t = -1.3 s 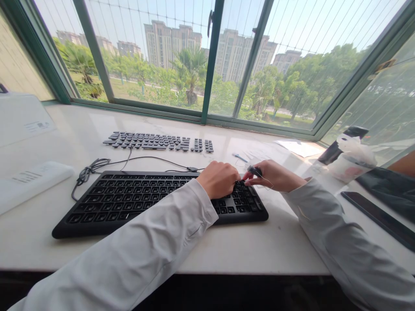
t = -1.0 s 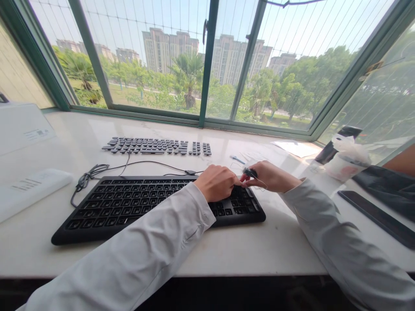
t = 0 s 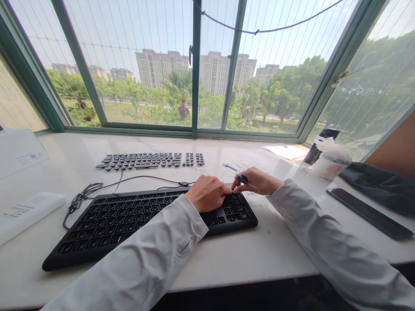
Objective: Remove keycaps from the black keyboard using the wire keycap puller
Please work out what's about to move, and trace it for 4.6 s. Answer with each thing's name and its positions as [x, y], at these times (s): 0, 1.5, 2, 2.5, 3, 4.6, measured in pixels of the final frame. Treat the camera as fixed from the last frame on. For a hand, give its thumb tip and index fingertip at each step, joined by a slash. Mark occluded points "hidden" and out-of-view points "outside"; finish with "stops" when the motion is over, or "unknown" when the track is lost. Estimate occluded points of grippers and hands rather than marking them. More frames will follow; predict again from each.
wire keycap puller with dark handle: [242, 180] [241, 181] [244, 175] [256, 163] [262, 167] [225, 169]
left hand: [223, 194]/[230, 196] [226, 195]/[227, 198] [218, 186]/[217, 190] [215, 184]/[218, 186] [214, 184]/[219, 183] unknown
right hand: [234, 193]/[233, 190] [233, 195]/[233, 192] [232, 187]/[234, 185] [242, 168]/[242, 162] [257, 158]/[255, 165] [212, 157]/[216, 154]

